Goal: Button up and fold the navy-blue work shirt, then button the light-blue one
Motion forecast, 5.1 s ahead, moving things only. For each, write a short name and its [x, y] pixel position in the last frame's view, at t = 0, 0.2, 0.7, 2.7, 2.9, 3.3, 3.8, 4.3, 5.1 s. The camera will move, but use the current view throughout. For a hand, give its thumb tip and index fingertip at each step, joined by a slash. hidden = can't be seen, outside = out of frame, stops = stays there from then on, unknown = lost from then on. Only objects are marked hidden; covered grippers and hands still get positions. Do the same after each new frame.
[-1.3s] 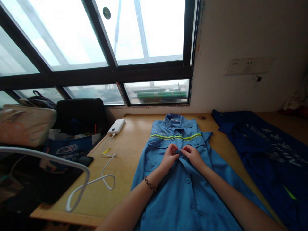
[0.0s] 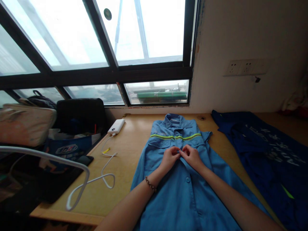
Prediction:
left hand: [182, 154]/[182, 151] [182, 154]/[181, 152] [180, 155]/[181, 152] [179, 138]/[180, 136] [179, 141]/[178, 136] [184, 162]/[184, 159] [182, 155]/[178, 157] stops
right hand: [181, 151]/[183, 153] [181, 152]/[183, 154] [181, 153]/[182, 154] [193, 162]/[182, 153] [197, 157]/[186, 148] [194, 158]/[186, 151] [185, 151]/[185, 160] [182, 156]/[182, 157] [182, 158]/[182, 159]

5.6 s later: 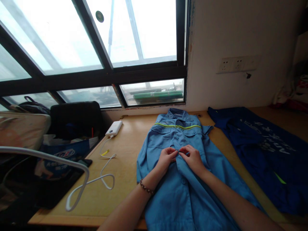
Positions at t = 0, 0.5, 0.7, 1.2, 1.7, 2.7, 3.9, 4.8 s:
left hand: [179, 152]/[177, 152] [180, 153]/[174, 151] [179, 154]/[174, 151] [177, 158]/[176, 152] [180, 157]/[178, 151] [180, 153]/[176, 148] [178, 153]/[175, 148] [173, 143]/[172, 140]
right hand: [180, 153]/[179, 152] [180, 152]/[180, 152] [180, 153]/[180, 152] [180, 153]/[181, 158] [180, 149]/[183, 157] [180, 168]/[180, 162] [181, 166]/[179, 167] [182, 160]/[184, 163]

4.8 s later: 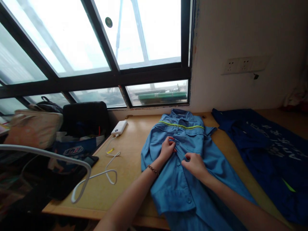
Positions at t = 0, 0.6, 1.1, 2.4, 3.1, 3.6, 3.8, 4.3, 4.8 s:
left hand: [176, 144]/[175, 140] [178, 143]/[177, 139] [178, 144]/[175, 140] [183, 161]/[179, 160] [181, 163]/[179, 161] [180, 162]/[178, 160] [179, 163]/[178, 160] [179, 159]/[179, 158] [181, 160]/[177, 157]
right hand: [184, 161]/[186, 164] [194, 154]/[195, 155] [193, 158]/[187, 152] [186, 162]/[182, 161] [182, 160]/[180, 161] [182, 159]/[179, 159] [182, 159]/[179, 160] [182, 159]/[179, 160] [180, 162]/[182, 163]

